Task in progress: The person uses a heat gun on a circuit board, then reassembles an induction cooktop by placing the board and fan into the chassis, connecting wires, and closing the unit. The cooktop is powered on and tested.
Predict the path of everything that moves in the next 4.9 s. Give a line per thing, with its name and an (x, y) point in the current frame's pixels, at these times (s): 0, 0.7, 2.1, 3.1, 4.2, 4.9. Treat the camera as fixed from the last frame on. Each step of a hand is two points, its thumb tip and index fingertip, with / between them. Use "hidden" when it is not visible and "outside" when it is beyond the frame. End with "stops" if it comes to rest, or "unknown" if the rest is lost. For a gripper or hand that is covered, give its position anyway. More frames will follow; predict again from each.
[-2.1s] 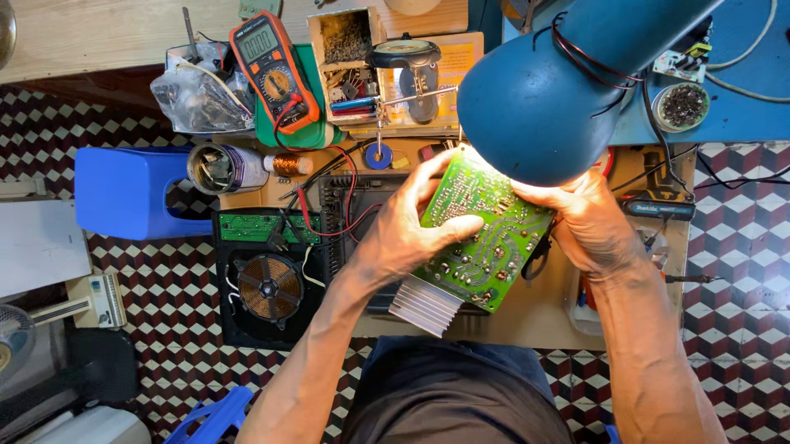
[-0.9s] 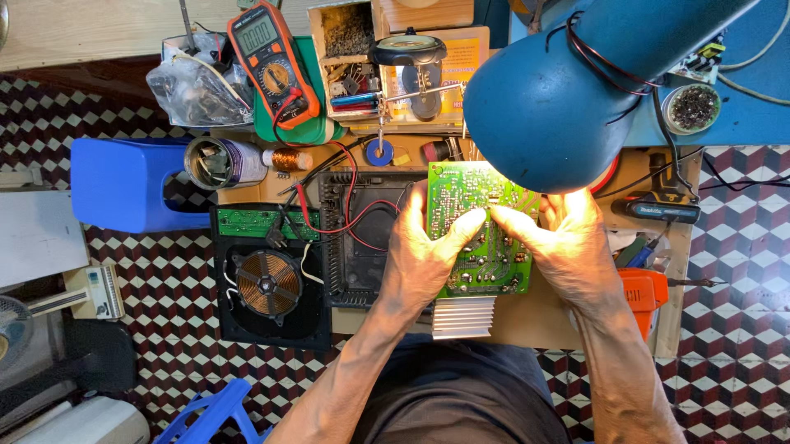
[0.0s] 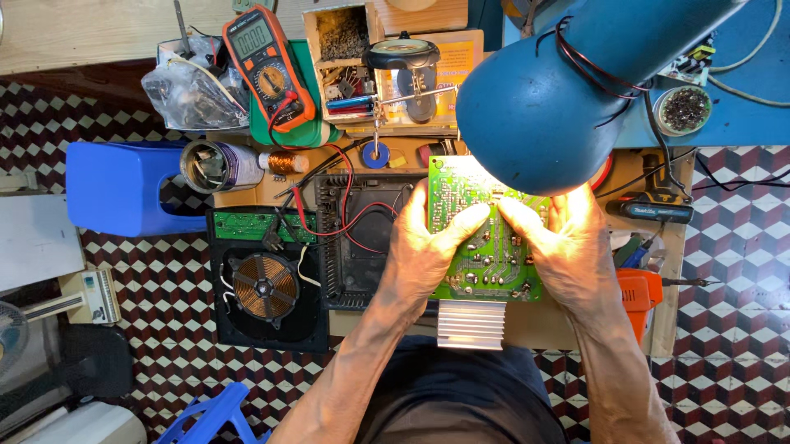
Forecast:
circuit board with heat sink: (484, 239) (485, 237) (484, 237) (484, 227) (488, 229) (538, 300)
left hand: (480, 211)/(467, 178) (479, 216)/(466, 185) (476, 209)/(467, 181) (483, 206)/(459, 166) (488, 205)/(470, 173) (521, 282)/(496, 253)
right hand: (505, 209)/(524, 156) (500, 214)/(529, 150) (510, 217)/(554, 164) (507, 232)/(512, 211) (506, 233)/(517, 216) (561, 299)/(553, 282)

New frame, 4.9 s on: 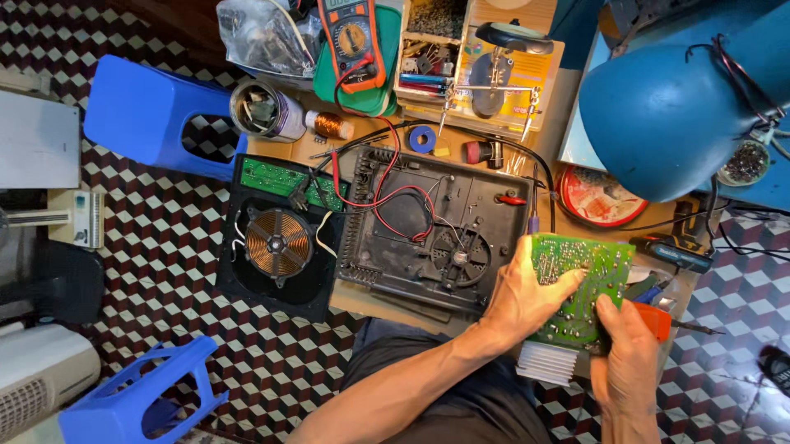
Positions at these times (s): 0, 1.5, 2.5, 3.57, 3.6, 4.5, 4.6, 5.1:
circuit board with heat sink: (575, 298) (448, 248) (448, 248) (448, 248) (448, 248) (454, 250) stops
left hand: (580, 271)/(552, 242) (365, 295)/(364, 274) (330, 304)/(334, 299) (333, 242)/(343, 245) (336, 243)/(346, 247) (312, 246)/(329, 236) (317, 251)/(327, 232) (328, 253)/(331, 244)
right hand: (604, 299)/(595, 283) (483, 289)/(483, 278) (422, 314)/(426, 288) (383, 314)/(392, 303) (382, 314)/(390, 303) (501, 279)/(490, 276) (504, 280)/(487, 274) (509, 281)/(490, 275)

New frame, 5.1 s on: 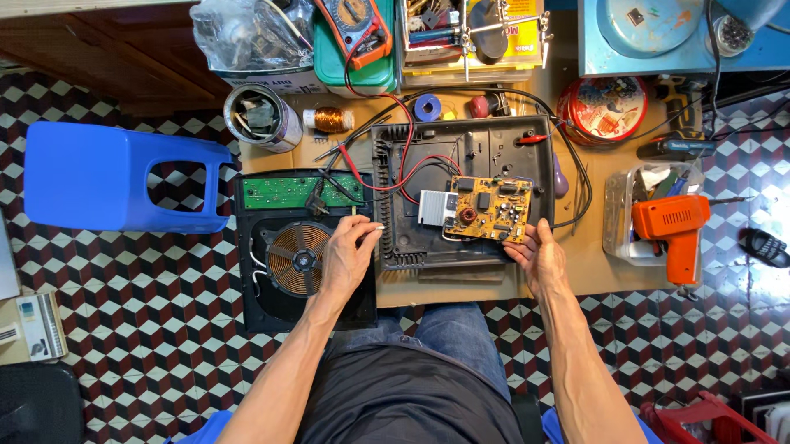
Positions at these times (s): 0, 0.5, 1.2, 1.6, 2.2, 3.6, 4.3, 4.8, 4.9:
circuit board with heat sink: (483, 208) (483, 209) (466, 210) (471, 219) (497, 201) (517, 238) (511, 204) (495, 211) (489, 213)
black cooktop cover with green control board: (306, 250) (306, 250) (306, 250) (306, 250) (306, 250) (314, 252) (304, 268) (304, 269) (298, 273)
round copper induction coil: (302, 260) (302, 260) (302, 260) (302, 260) (302, 260) (302, 260) (320, 273) stops
white ribbon cable: (355, 213) (362, 214) (347, 215) (334, 222) (337, 224) (294, 264) stops
left hand: (379, 233)/(376, 225) (380, 233)/(380, 223) (371, 229)/(370, 225) (368, 238)/(365, 233) (371, 230)/(369, 226) (246, 285)/(239, 297) (232, 319)/(242, 329) (239, 322)/(264, 345) (238, 324)/(263, 346)
right hand: (545, 220)/(518, 225) (549, 220)/(517, 224) (498, 186)/(504, 172) (477, 191)/(487, 179) (536, 199)/(530, 196) (555, 252)/(549, 248) (548, 215)/(543, 212) (529, 216)/(523, 209) (529, 218)/(524, 211)

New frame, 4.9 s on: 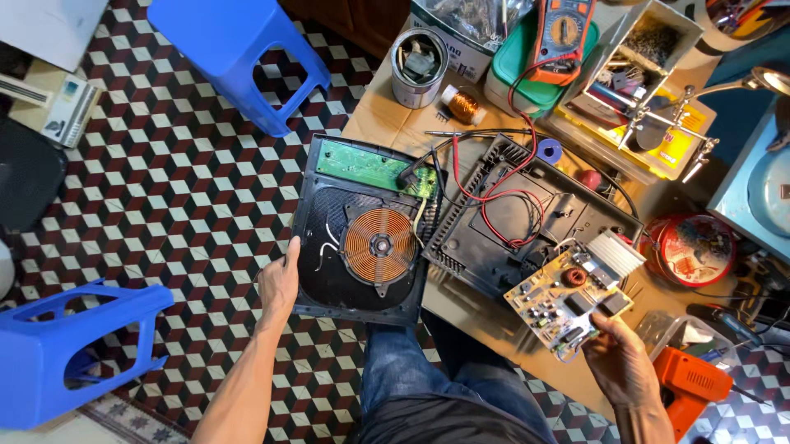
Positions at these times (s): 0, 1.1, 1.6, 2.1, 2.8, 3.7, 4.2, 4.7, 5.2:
circuit board with heat sink: (571, 294) (714, 363) (751, 357) (760, 338) (736, 294) (738, 289) (734, 288) (725, 284) (719, 282)
black cooktop cover with green control board: (365, 231) (504, 254) (533, 250) stops
round copper induction coil: (379, 245) (524, 262) (566, 273) stops
white ribbon cable: (418, 221) (418, 221) (418, 221) (721, 244) (757, 233) (731, 223) (705, 223) (695, 221) (673, 219)
left hand: (298, 240)/(299, 271) (443, 272)/(439, 305) (507, 284)/(489, 275) (641, 276)/(649, 270) (677, 252)/(671, 250) (675, 256)/(670, 251) (657, 260)/(656, 249) (658, 258)/(657, 251) (648, 257)/(646, 251)
right hand: (605, 322)/(603, 312) (729, 399)/(730, 381) (753, 390)/(753, 372) (761, 370)/(762, 348) (742, 323)/(740, 302) (740, 317)/(738, 301) (733, 316)/(729, 298) (722, 313)/(720, 296) (716, 312)/(712, 300)

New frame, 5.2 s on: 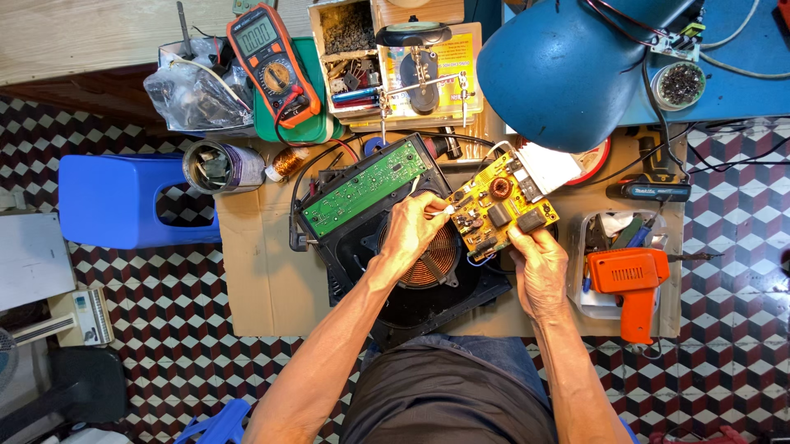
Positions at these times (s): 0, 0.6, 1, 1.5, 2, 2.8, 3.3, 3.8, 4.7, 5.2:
circuit board with heat sink: (506, 202) (493, 211) (492, 215) (492, 217) (494, 221) (483, 228) (478, 223) (479, 221) (482, 214) (480, 209)
white ribbon cable: (415, 187) (414, 191) (412, 194) (413, 194) (412, 194) (416, 212) (416, 212) (421, 215) (427, 209) (428, 207)
left hand: (446, 213)/(446, 206) (440, 224)/(441, 218) (442, 230)/(440, 223) (441, 231)/(441, 225) (442, 232)/(443, 226) (422, 240)/(434, 239) (428, 241)/(436, 240) (430, 245)/(436, 240) (433, 244)/(439, 236) (435, 241)/(439, 235)
right hand: (515, 232)/(511, 221) (496, 241)/(495, 230) (489, 244)/(484, 232) (487, 246)/(481, 239) (488, 249)/(482, 241) (492, 248)/(480, 230) (470, 287)/(463, 286) (447, 253)/(433, 258) (449, 249)/(437, 253) (450, 246)/(438, 250)

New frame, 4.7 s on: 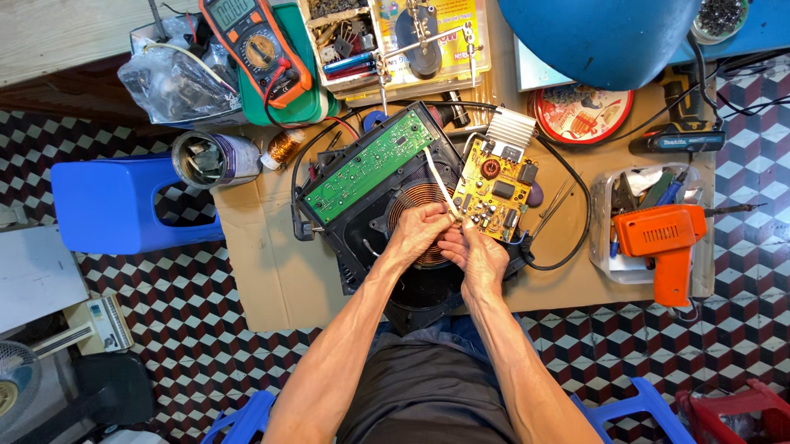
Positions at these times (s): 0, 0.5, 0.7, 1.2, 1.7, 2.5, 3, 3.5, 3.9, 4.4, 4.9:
circuit board with heat sink: (496, 183) (493, 178) (496, 179) (497, 162) stops
round copper induction coil: (425, 226) (425, 226) (425, 226) (413, 232) (415, 247) (186, 401) outside outside outside outside outside
white ribbon cable: (439, 181) (440, 180) (443, 182) (437, 164) stops
left hand: (449, 218)/(455, 209) (451, 214)/(454, 208) (453, 215)/(456, 210) (368, 238)/(367, 228) (382, 241)/(361, 243) (186, 418)/(200, 384) outside outside outside outside/(47, 3) (137, 161)/(133, 159)
right hand: (467, 221)/(454, 227) (468, 218)/(455, 224) (471, 218)/(457, 224) (469, 239)/(465, 239) (463, 260)/(465, 262) (368, 308)/(366, 290) (367, 224)/(371, 221) unknown

